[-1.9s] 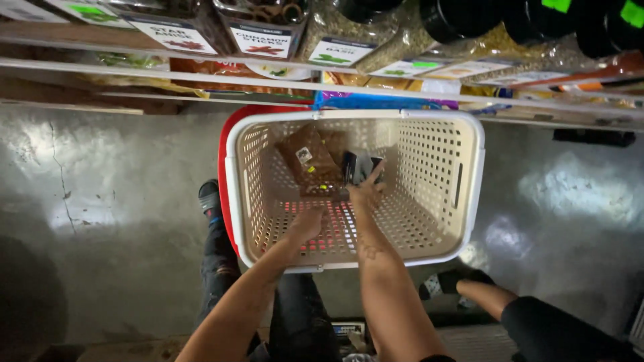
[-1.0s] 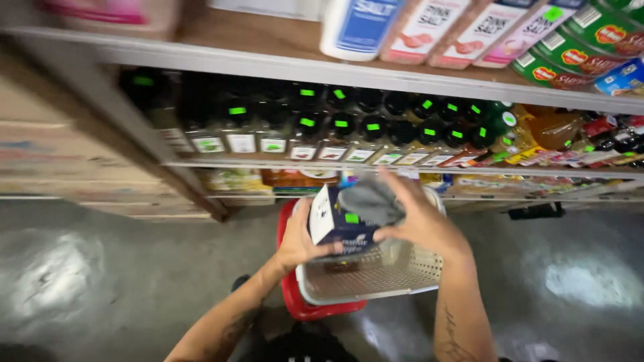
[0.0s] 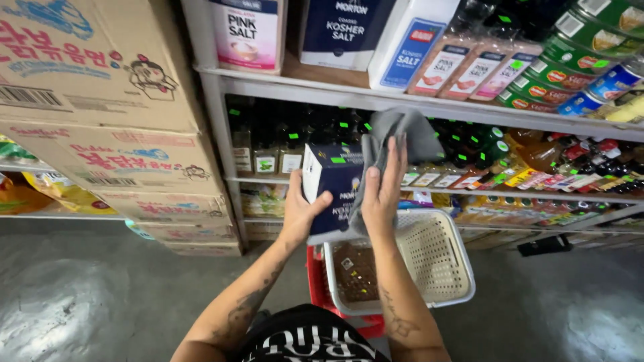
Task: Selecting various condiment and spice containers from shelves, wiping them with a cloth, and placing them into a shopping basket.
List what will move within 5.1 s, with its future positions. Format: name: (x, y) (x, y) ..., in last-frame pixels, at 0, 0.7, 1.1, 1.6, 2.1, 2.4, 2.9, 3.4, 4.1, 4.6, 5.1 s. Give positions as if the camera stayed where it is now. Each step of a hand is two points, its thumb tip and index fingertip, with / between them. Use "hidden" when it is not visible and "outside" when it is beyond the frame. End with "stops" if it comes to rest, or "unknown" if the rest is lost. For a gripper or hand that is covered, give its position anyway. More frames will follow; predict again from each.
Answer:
navy Morton kosher salt box: (334, 193) (352, 195) (360, 180) (342, 182) (358, 192) (352, 186) (346, 193) (371, 181) (338, 157) (344, 174) (391, 43)
gray cleaning cloth: (401, 141) (346, 266) (376, 224) (366, 207) (367, 243) (360, 235) (367, 259) (374, 251) (352, 191) (391, 206) (371, 149)
left hand: (331, 197)/(311, 173) (325, 183)/(326, 155) (358, 210)/(335, 140) (324, 205)/(332, 176) (331, 202)/(335, 177) (346, 201)/(319, 167) (304, 192)/(316, 165) (351, 195)/(332, 147) (343, 178)/(318, 162) (324, 184)/(307, 149) (336, 120)/(302, 21)
right hand: (371, 172)/(396, 145) (388, 200)/(369, 178) (373, 231)/(365, 189) (362, 213)/(360, 191) (390, 200)/(362, 190) (391, 202)/(377, 190) (386, 226)/(375, 186) (389, 198)/(394, 175) (344, 196)/(375, 156) (404, 178)/(411, 157) (365, 121)/(387, 112)

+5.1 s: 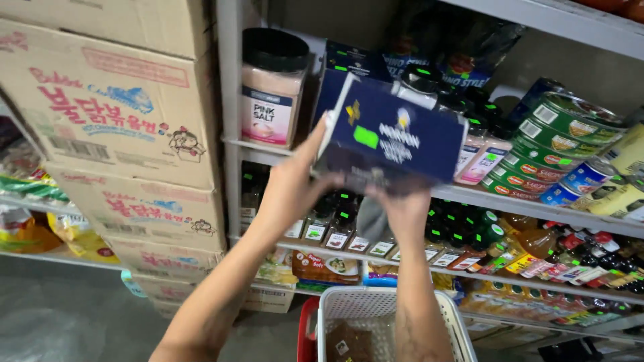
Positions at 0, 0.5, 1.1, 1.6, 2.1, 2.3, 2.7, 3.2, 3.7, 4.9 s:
navy Morton kosher salt box: (390, 136) (370, 117) (357, 117) (357, 119) (356, 123) (355, 123) (353, 126) (362, 116) (362, 116) (354, 116)
gray cleaning cloth: (372, 216) (374, 199) (367, 201) (369, 208) (371, 210) (371, 210) (370, 210) (300, 175) (342, 149) (349, 180)
large pink salt jar with black lid: (271, 93) (271, 93) (271, 93) (271, 93) (271, 93) (271, 93) (271, 93) (267, 85) (270, 85) (291, 91)
left hand: (344, 189)/(325, 116) (335, 151)/(318, 98) (327, 145)/(307, 113) (326, 149)/(309, 131) (325, 149)/(309, 133) (325, 149)/(311, 132) (324, 152)/(308, 132) (283, 138)/(255, 106) (297, 157)/(279, 115) (298, 139)/(250, 94)
right hand: (368, 192)/(388, 186) (359, 157)/(391, 141) (373, 157)/(384, 160) (371, 158)/(383, 166) (369, 157)/(381, 172) (369, 157)/(381, 173) (368, 158)/(381, 173) (286, 118)/(294, 79) (291, 95)/(280, 49) (343, 130)/(371, 87)

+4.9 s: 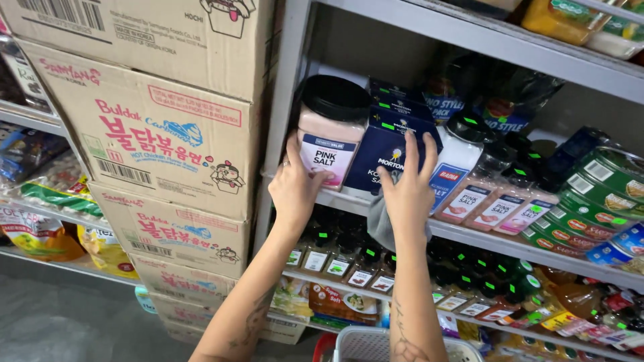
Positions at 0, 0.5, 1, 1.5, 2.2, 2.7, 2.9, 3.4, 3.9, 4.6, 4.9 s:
navy Morton kosher salt box: (390, 159) (392, 157) (337, 131) stops
gray cleaning cloth: (382, 221) (379, 224) (383, 228) (392, 355) outside outside outside outside outside outside (449, 303)
clear packets of brown spice: hidden hidden outside outside outside outside outside outside outside outside (420, 217)
large pink salt jar with black lid: (331, 133) (331, 134) (267, 108) stops
left hand: (332, 177)/(291, 133) (330, 175)/(290, 130) (347, 185)/(308, 152) (374, 348)/(378, 337) outside outside/(337, 360) outside/(333, 360) outside outside outside (377, 213)/(342, 188)
right hand: (378, 171)/(410, 133) (377, 172)/(408, 136) (377, 175)/(417, 138) (394, 331)/(397, 317) outside outside outside outside outside outside (456, 244)/(452, 227)

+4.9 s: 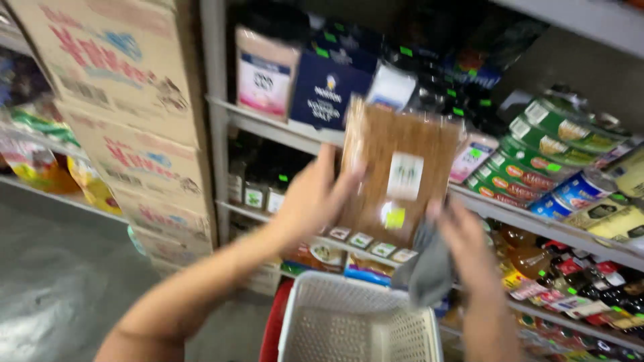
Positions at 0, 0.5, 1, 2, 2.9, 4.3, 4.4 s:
gray cleaning cloth: (428, 266) (422, 110) (419, 85) (398, 185) outside (281, 231) (282, 233)
clear packets of brown spice: (397, 176) (366, 33) (364, 25) hidden hidden hidden hidden
white perforated shopping basket: (360, 327) (360, 327) (360, 327) (360, 327) (331, 346) (260, 280) (260, 280)
red plastic basket: (274, 324) (274, 324) (274, 324) (274, 324) (235, 347) (185, 283) (185, 283)
black-lidded herb jar with green leaf label: (255, 189) (255, 189) (255, 189) (255, 189) (255, 189) (258, 206) (258, 207)
left hand: (360, 172)/(335, 154) (353, 2)/(345, 28) outside/(339, 2) unknown
right hand: (437, 212)/(438, 200) (421, 46)/(417, 62) (410, 25)/(410, 42) (399, 149)/(407, 141) outside (260, 201)/(271, 176) (256, 207)/(267, 182)

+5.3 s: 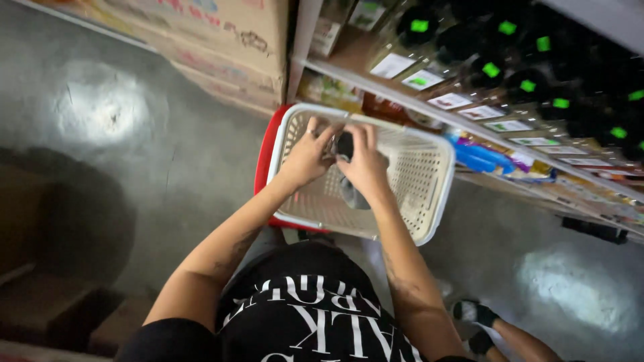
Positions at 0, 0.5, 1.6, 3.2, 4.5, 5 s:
gray cleaning cloth: (353, 193) (327, 214) (388, 70) (332, 220) (425, 90) (371, 230)
black-lidded herb jar with green leaf label: (340, 145) (306, 199) (300, 194) stops
black-lidded herb jar: (368, 12) hidden (356, 22) (322, 185) (319, 209) (319, 209)
black-lidded jar of pale herbs: hidden hidden hidden hidden (420, 8) (362, 183)
left hand: (332, 159)/(339, 124) (305, 200)/(305, 189) (366, 79)/(362, 56) (333, 197)/(331, 196) (397, 59)/(396, 13) (335, 202)/(340, 182)
right hand: (337, 158)/(347, 129) (307, 193)/(306, 179) (351, 22)/(355, 12) (336, 192)/(330, 188) (422, 22)/outside (362, 206)/(385, 178)

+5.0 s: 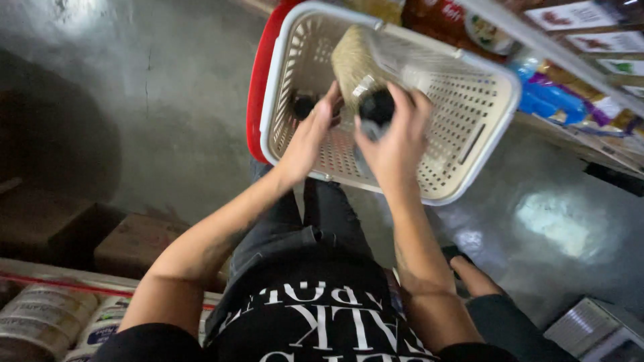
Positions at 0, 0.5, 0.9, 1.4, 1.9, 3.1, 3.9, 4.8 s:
gray cleaning cloth: (366, 151) (356, 202) (359, 194) (362, 185) (366, 175) (317, 138) (341, 25) outside
black-lidded jar of pale herbs: (363, 80) (274, 31) stops
herb jar with green-stickered black lid: outside outside outside outside outside (311, 100) hidden (247, 57)
left hand: (326, 111)/(336, 87) (275, 179)/(276, 158) (233, 151)/(229, 149) (155, 179)/(173, 188) (201, 131)/(211, 118) (308, 79)/(307, 73) outside (361, 42)/outside
right hand: (359, 120)/(394, 85) (331, 180)/(341, 174) (354, 184)/(348, 174) (351, 214)/(350, 211) (344, 138)/(348, 132) (302, 114)/(312, 79) outside outside

